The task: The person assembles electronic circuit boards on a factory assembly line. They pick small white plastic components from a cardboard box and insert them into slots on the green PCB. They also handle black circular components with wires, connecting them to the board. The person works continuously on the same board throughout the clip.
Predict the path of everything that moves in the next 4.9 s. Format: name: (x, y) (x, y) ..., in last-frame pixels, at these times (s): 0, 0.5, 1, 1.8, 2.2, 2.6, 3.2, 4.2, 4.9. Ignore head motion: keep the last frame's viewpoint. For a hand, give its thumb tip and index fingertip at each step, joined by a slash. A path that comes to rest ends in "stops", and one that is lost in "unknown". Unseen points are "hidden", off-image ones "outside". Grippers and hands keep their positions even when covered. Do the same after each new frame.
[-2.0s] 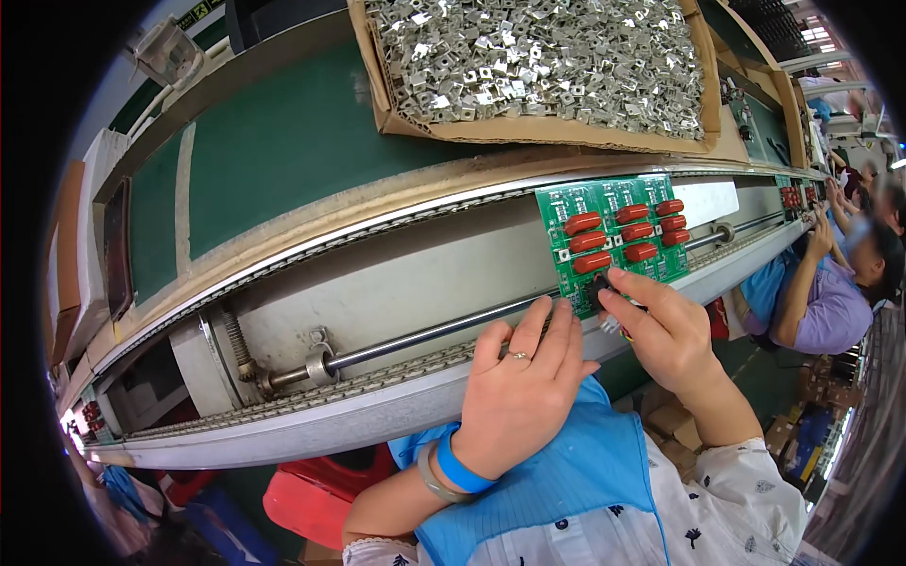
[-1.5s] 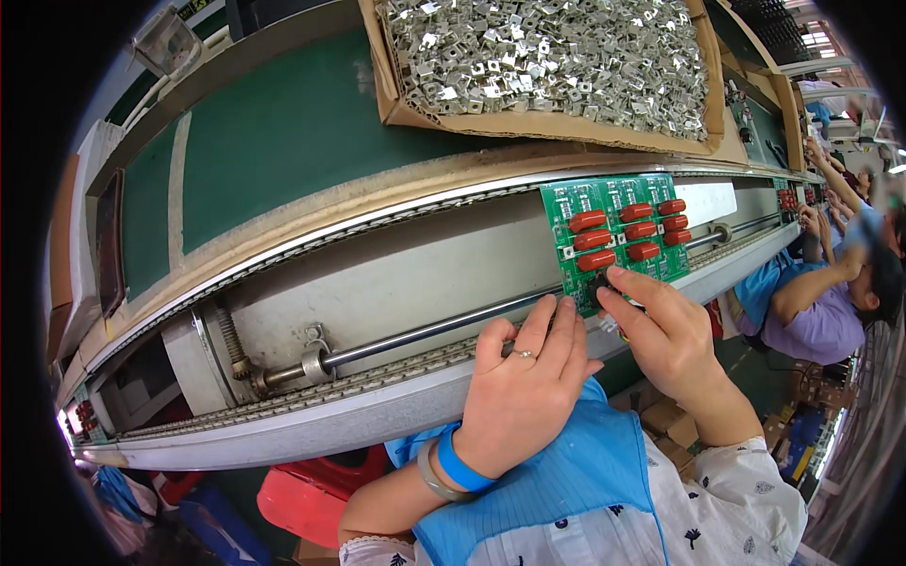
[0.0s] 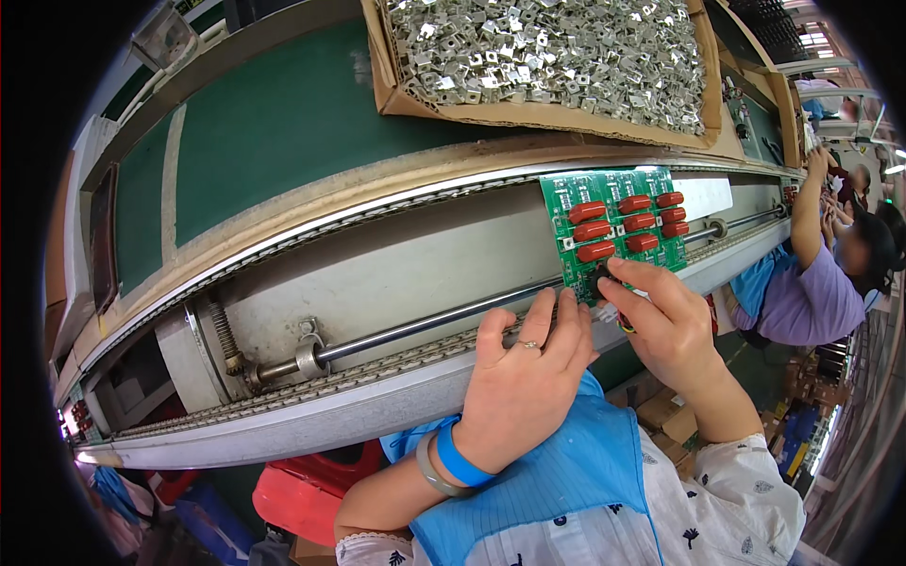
black round component with wires: (600, 277) (600, 277) (596, 278) (595, 287) (574, 294) stops
left hand: (583, 353)/(580, 312) (584, 352)/(579, 313) (582, 352)/(579, 311) (589, 318)/(594, 282) (572, 314)/(575, 294) (566, 329)/(584, 291) (567, 324)/(586, 287) (568, 324)/(585, 286) (561, 328)/(581, 294)
right hand: (622, 311)/(610, 280) (623, 308)/(608, 281) (617, 308)/(604, 283) (611, 339)/(628, 305) (602, 341)/(605, 307) (610, 340)/(605, 314) (616, 346)/(606, 312) (619, 342)/(610, 313) (611, 329)/(608, 312)

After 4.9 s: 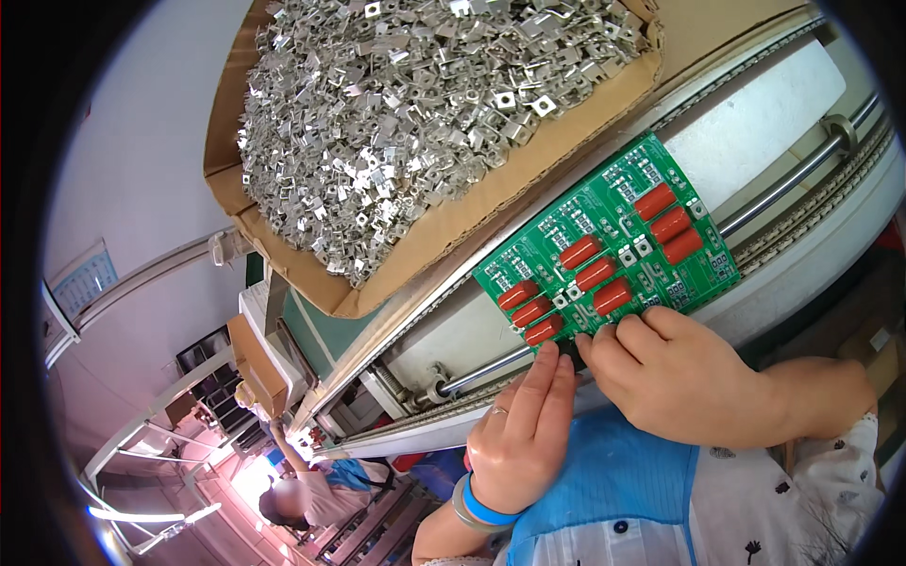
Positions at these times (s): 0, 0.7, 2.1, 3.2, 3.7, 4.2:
green circuit board with red capacitors: (606, 258) (603, 260) (608, 267) (608, 267) (608, 267) (626, 241)
black round component with wires: (566, 354) (570, 355) (560, 350) (581, 352) (582, 340) (588, 335)
cardboard box of metal terminals: (403, 110) (403, 110) (403, 110) (348, 90) (380, 83) (399, 104)
left hand: (563, 382)/(561, 359) (564, 384)/(563, 360) (567, 377)/(564, 359) (580, 377)/(575, 353) (583, 369)/(582, 344) (591, 367)/(589, 340)
right hand: (627, 378)/(624, 358) (624, 376)/(603, 338) (680, 310)/(727, 293) (553, 104)/(540, 10) (663, 106)/(678, 98) (673, 367)/(662, 343)

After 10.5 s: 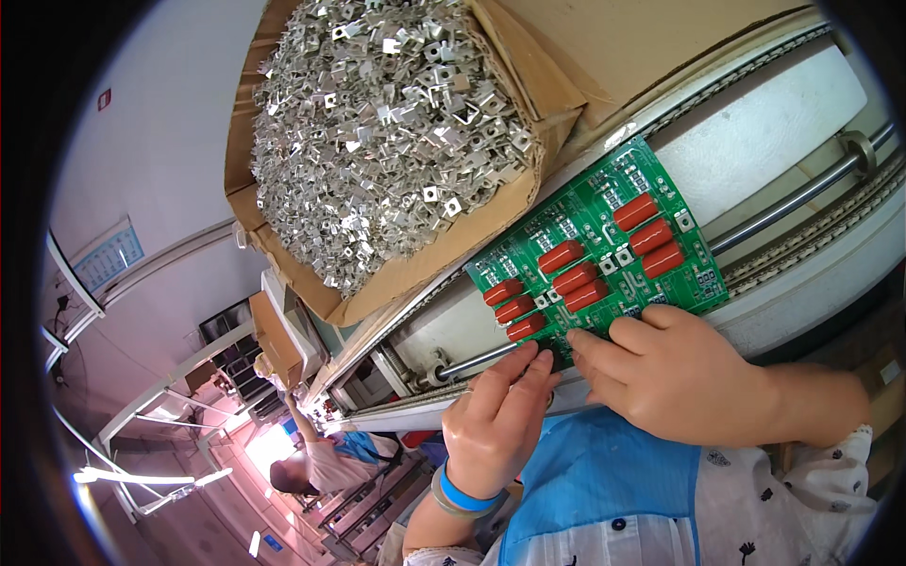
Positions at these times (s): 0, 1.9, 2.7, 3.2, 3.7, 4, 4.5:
green circuit board with red capacitors: (592, 266) (491, 393) hidden hidden hidden hidden hidden
black round component with wires: (546, 355) (515, 399) (793, 305) hidden hidden hidden hidden
left hand: (549, 379)/(544, 355) (549, 365)/(536, 340) (633, 176)/(641, 137) (840, 85)/(800, 54) (778, 215)/(784, 169) (563, 400)/(624, 353) (458, 395)/(458, 372)
right hand: (619, 388)/(605, 361) (747, 57)/(723, 32) (841, 269)/(843, 225) unknown

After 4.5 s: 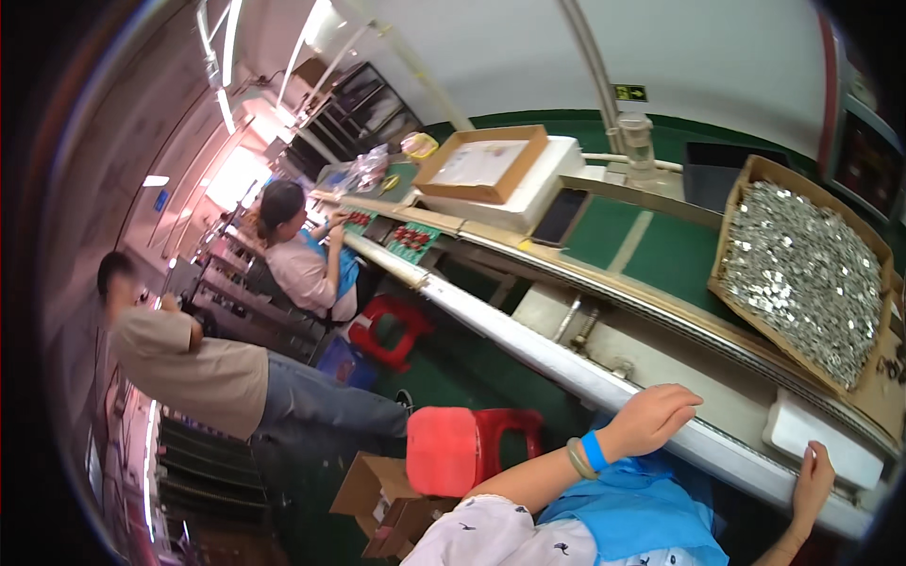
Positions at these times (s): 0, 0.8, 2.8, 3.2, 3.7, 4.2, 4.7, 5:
green circuit board with red capacitors: (412, 242) (412, 242) (412, 242) (417, 243) (448, 255) (522, 282) (650, 347) (721, 387)
left hand: (688, 413)/(697, 401) (708, 432)/(696, 419) (436, 274)/(412, 272) (436, 268)/(420, 266) (460, 281)/(456, 277) (556, 320)/(536, 317) (680, 429)/(662, 387) (734, 484)/(736, 427)

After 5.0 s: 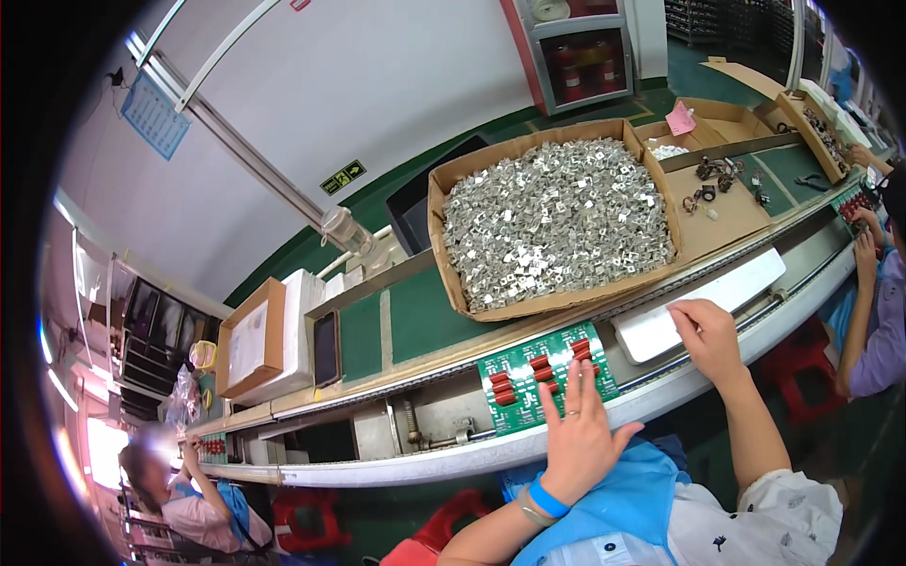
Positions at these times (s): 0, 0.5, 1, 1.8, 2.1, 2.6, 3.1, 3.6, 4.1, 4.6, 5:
cardboard box of metal terminals: (555, 222) (555, 222) (555, 222) (555, 222) (555, 222) (514, 232) (549, 233) (551, 230) (443, 269) (468, 262) (475, 270)
green circuit board with red capacitors: (546, 376) (578, 365) stops
left hand: (634, 427)/(589, 391) (555, 297)/(544, 274) (537, 260)/(530, 250) (508, 257)/(508, 258) (484, 253)/(488, 251) (357, 284)/(368, 283) (415, 260)/(429, 257) (438, 241)/(441, 248) (361, 294)/(378, 283) (362, 302)/(376, 295) (359, 309)/(370, 299)
right hand: (673, 315)/(670, 308) (568, 257)/(568, 257) (562, 249)/(564, 246) (612, 257)/(615, 247) (609, 270)/(612, 262) (630, 231)/(626, 226) (668, 165)/(657, 159) (660, 140)/(650, 133) (518, 157)/(508, 154) (561, 165)/(549, 167) (591, 225)/(587, 225)

